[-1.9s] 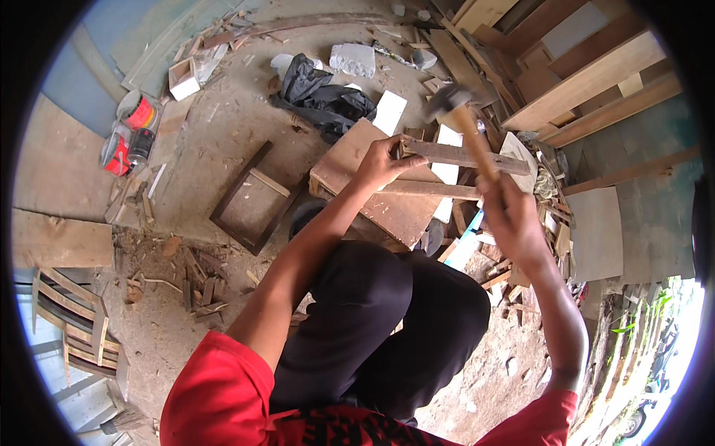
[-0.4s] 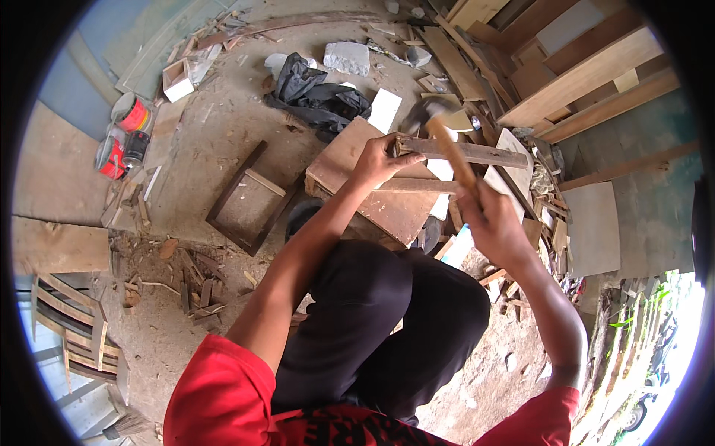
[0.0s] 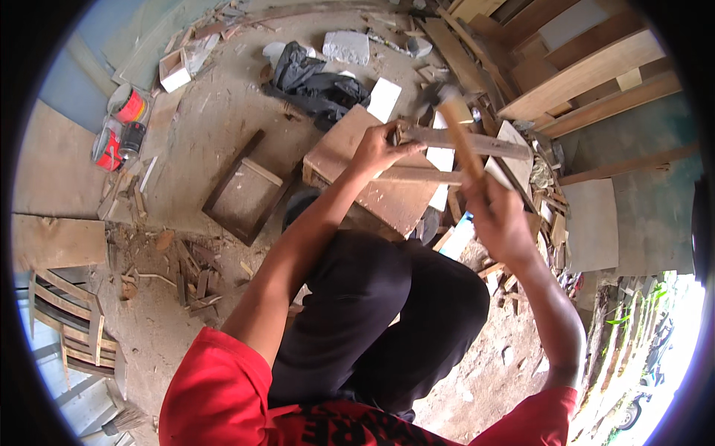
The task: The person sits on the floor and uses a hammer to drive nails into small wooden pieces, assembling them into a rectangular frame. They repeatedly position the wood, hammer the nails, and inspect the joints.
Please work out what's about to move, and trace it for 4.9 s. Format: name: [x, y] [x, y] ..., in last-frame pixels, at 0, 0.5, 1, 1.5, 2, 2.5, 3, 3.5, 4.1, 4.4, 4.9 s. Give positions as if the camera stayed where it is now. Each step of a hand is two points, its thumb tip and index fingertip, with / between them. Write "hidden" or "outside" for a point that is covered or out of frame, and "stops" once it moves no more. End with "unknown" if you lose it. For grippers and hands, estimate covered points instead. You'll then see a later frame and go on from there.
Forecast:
claw hammer with wooden handle: [463, 143] [503, 122] [542, 148] [512, 230] [487, 273] [484, 275] [482, 277] [471, 273] [470, 262] [465, 248] [455, 253]
U-shaped wooden frame: [433, 156] [434, 157] [430, 152] [434, 156] [421, 173] [428, 176] [415, 169] [421, 165] [417, 163] [420, 160] [426, 167]
left hand: [421, 146]/[412, 134] [424, 148]/[416, 136] [412, 143]/[408, 132] [403, 150]/[398, 129] [396, 177]/[386, 171] [419, 207]/[404, 196] [397, 126]/[416, 147] [428, 128]/[439, 148] [420, 113]/[430, 145] [421, 114]/[431, 147] [425, 122]/[435, 154]
right hand: [471, 177]/[477, 188] [476, 165]/[478, 183] [531, 169]/[516, 178] [503, 241]/[493, 236] [471, 288]/[471, 279] [471, 290]/[472, 282] [468, 295]/[469, 287] [461, 295]/[464, 290] [472, 304]/[455, 291] [473, 293]/[452, 296] [458, 296]/[443, 304]

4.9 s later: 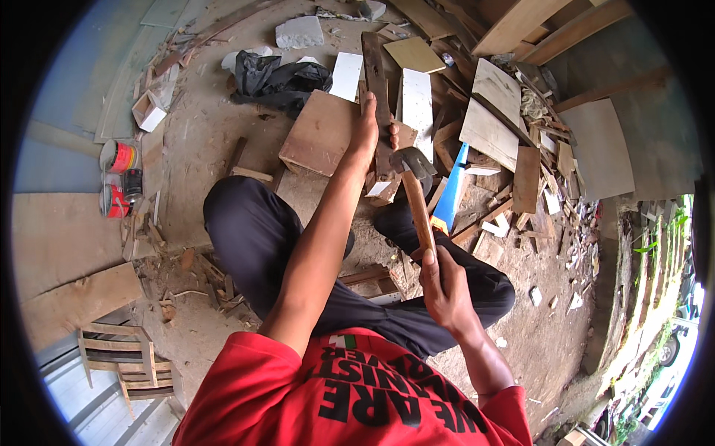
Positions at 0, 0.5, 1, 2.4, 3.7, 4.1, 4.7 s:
claw hammer with wooden handle: [418, 210] [457, 206] [446, 191] [431, 211] [442, 184] [430, 207] [562, 196]
U-shaped wooden frame: [382, 132] [368, 107] [358, 111] [359, 115] [356, 111] stops
left hand: [368, 90]/[389, 116] [354, 89]/[385, 109] [347, 93]/[377, 108] stops
right hand: [426, 251]/[419, 260] [439, 243]/[431, 249] [438, 236]/[429, 245] [440, 251]/[429, 261] [451, 228]/[437, 245] [438, 240]/[427, 260] [515, 247]/[476, 254]

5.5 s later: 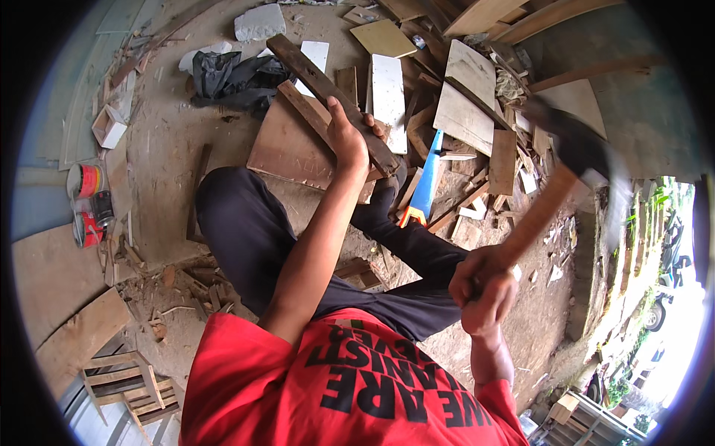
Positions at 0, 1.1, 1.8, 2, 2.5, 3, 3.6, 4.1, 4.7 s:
claw hammer with wooden handle: [538, 214] [418, 227] [437, 215] [447, 207] [419, 201] [473, 257] [549, 300] [585, 282] [539, 269]
U-shaped wooden frame: [330, 117] [330, 116] [331, 116] [328, 116] [327, 115] [422, 154] [519, 254] [546, 233] [501, 218]
left hand: [328, 100]/[360, 113] [326, 102]/[355, 113] [329, 100]/[358, 112] [325, 100]/[355, 112] [320, 98]/[350, 112] [417, 111]/[436, 117] [517, 188]/[531, 197] [523, 202]/[523, 178] [479, 177]/[464, 186]
right hand: [501, 273]/[460, 272] [428, 260]/[419, 278] [437, 263]/[431, 268] [445, 255]/[428, 271] [421, 239]/[407, 260] [428, 259]/[433, 266] [506, 281]/[524, 282] [545, 272]/[548, 270] [513, 258]/[507, 257]

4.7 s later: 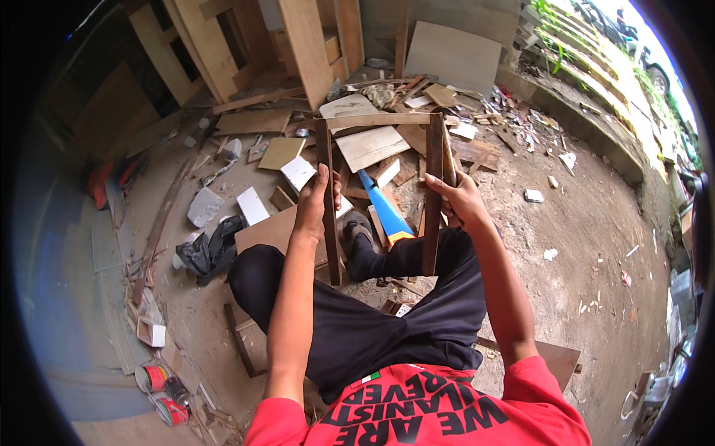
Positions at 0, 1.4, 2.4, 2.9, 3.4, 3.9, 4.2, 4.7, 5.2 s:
claw hammer with wooden handle: [448, 156] [294, 207] [405, 210] [412, 217] stops
U-shaped wooden frame: [380, 167] [265, 244] [299, 244] [295, 251] [300, 242] [302, 237] stops
short wooden strip: [378, 226] [378, 226] [378, 226] [376, 231] [300, 220] [296, 245] [292, 243] [296, 241] [303, 239]
left hand: [323, 165]/[338, 180] [239, 260]/[244, 268] [270, 250]/[263, 259] [268, 260]/[255, 266] [266, 249]/[262, 250] [275, 247]/[269, 243] [271, 251]/[268, 249] [284, 251]/[274, 237] [281, 255]/[272, 240]
right hand: [429, 177]/[435, 183] [293, 223]/[314, 227] [399, 224]/[404, 220] [379, 243]/[383, 242] [323, 229]/[316, 213] [315, 241]/[311, 232] [311, 241]/[308, 232] [311, 242]/[309, 233] [339, 253]/[341, 226]

